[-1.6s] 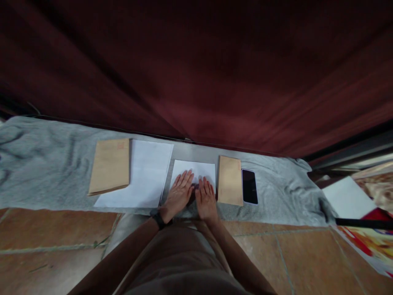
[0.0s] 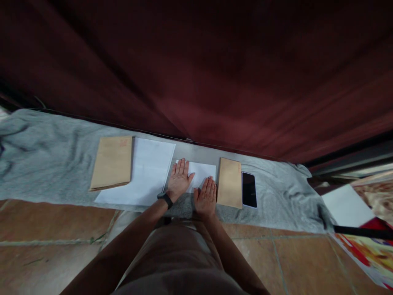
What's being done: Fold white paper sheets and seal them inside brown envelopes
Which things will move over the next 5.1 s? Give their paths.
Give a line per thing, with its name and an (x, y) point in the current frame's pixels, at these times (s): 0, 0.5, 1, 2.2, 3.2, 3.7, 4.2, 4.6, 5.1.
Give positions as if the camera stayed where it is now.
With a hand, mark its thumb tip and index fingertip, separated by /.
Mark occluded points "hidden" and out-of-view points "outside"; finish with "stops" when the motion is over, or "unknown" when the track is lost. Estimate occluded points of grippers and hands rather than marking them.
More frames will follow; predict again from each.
left hand: (193, 174)/(188, 161) (194, 184)/(198, 175) (190, 195)/(193, 182) (178, 191)/(184, 185) (175, 196)/(184, 188) (179, 205)/(188, 197) stops
right hand: (196, 190)/(207, 178) (195, 200)/(197, 188) (195, 203)/(197, 189) (194, 200)/(195, 186) (196, 168)/(199, 159) (181, 190)/(173, 186) (180, 167)/(178, 157) (195, 180)/(203, 168) (202, 167)/(212, 161)

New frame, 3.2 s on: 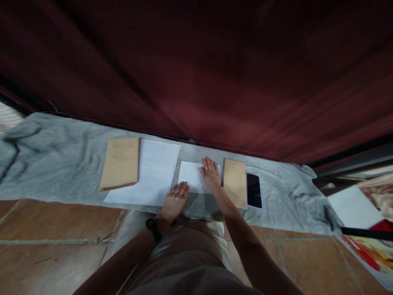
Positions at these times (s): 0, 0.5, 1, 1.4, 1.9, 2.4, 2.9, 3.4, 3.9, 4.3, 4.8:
folded white paper sheet: (200, 178) (199, 178) (199, 178) (199, 177) (199, 178) (200, 178) (201, 178) (202, 174) (207, 173) (201, 177) (199, 178)
left hand: (181, 196)/(190, 188) (185, 205)/(194, 197) (186, 204)/(194, 195) (184, 204)/(195, 194) (184, 202)/(194, 195) (186, 201)/(193, 193) (187, 187)/(184, 176) (193, 187)/(194, 184) (188, 180)/(190, 181) (187, 182)/(188, 173) (181, 181)/(181, 168)
right hand: (201, 169)/(204, 160) (187, 190)/(179, 186) (185, 167)/(183, 158) (201, 180)/(208, 169) (207, 168)/(217, 162) (197, 197)/(210, 186) (200, 200)/(207, 187) (207, 187)/(203, 177) (215, 182)/(211, 181) (201, 195)/(193, 197) (200, 189)/(197, 179)

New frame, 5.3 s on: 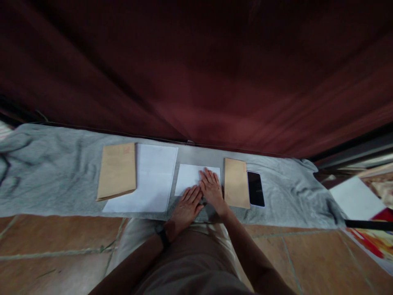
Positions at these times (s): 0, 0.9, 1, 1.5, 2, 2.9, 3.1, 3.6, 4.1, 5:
folded white paper sheet: (198, 181) (199, 181) (198, 181) (199, 181) (199, 181) (189, 183) (192, 189) (194, 193) (193, 191) (195, 182)
left hand: (203, 206)/(204, 194) (203, 207)/(203, 194) (203, 207)/(204, 193) (187, 187)/(182, 176) (186, 182)/(179, 180) (195, 198)/(201, 196) (201, 215)/(201, 217) (178, 217)/(187, 199) (181, 201)/(186, 199) (181, 183)/(179, 186)
right hand: (201, 183)/(200, 173) (183, 178)/(179, 169) (184, 173)/(182, 163) (196, 206)/(195, 191) (199, 202)/(198, 186) (209, 203)/(198, 193) (212, 207)/(200, 198) (212, 211)/(202, 204) (208, 207)/(201, 201) (209, 186)/(210, 181)

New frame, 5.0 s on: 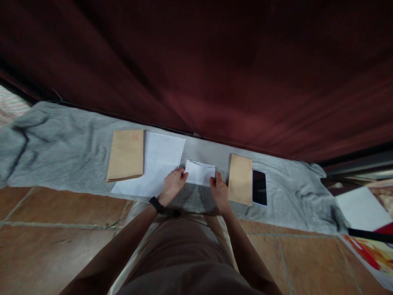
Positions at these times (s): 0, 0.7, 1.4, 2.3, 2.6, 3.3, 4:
left hand: (186, 174)/(184, 176) (187, 171)/(184, 171) (187, 170)/(184, 170) (200, 177)/(198, 165) (199, 177)/(195, 165) stops
right hand: (213, 179)/(214, 174) (212, 176)/(216, 169) (203, 178)/(206, 168) (205, 179)/(208, 168) (209, 179)/(212, 169) (198, 176)/(199, 166) (205, 179)/(211, 168)

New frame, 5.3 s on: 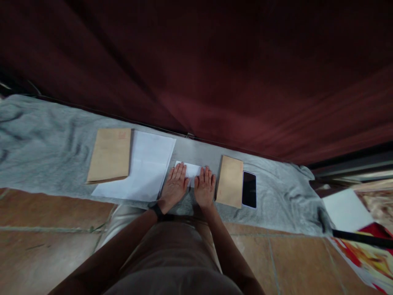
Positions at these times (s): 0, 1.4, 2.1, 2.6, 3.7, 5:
left hand: (188, 180)/(185, 167) (185, 182)/(185, 169) (183, 182)/(183, 170) (175, 186)/(183, 172) (176, 183)/(181, 168) (192, 183)/(195, 171)
right hand: (197, 180)/(202, 169) (194, 180)/(199, 169) (198, 181)/(203, 170) (200, 176)/(203, 166) (202, 169)/(199, 167) (202, 194)/(193, 190)

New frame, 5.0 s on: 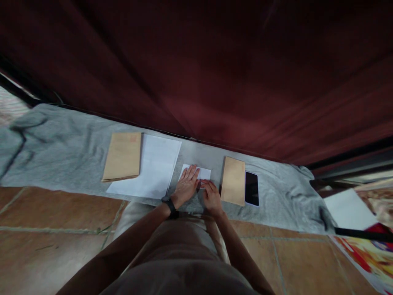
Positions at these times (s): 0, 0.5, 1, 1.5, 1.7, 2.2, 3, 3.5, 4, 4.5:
left hand: (198, 181)/(200, 170) (194, 183)/(199, 171) (192, 181)/(192, 168) (190, 181)/(187, 168) (191, 181)/(188, 169) (200, 183)/(198, 170) (192, 181)/(191, 168) (190, 183)/(189, 169) stops
right hand: (206, 192)/(198, 188) (195, 178)/(195, 169) (196, 182)/(202, 171) (199, 183)/(208, 173) (201, 184)/(208, 173) (203, 185)/(208, 173) (197, 184)/(200, 174) (200, 185)/(205, 174) (203, 185)/(207, 173) (198, 182)/(202, 171)

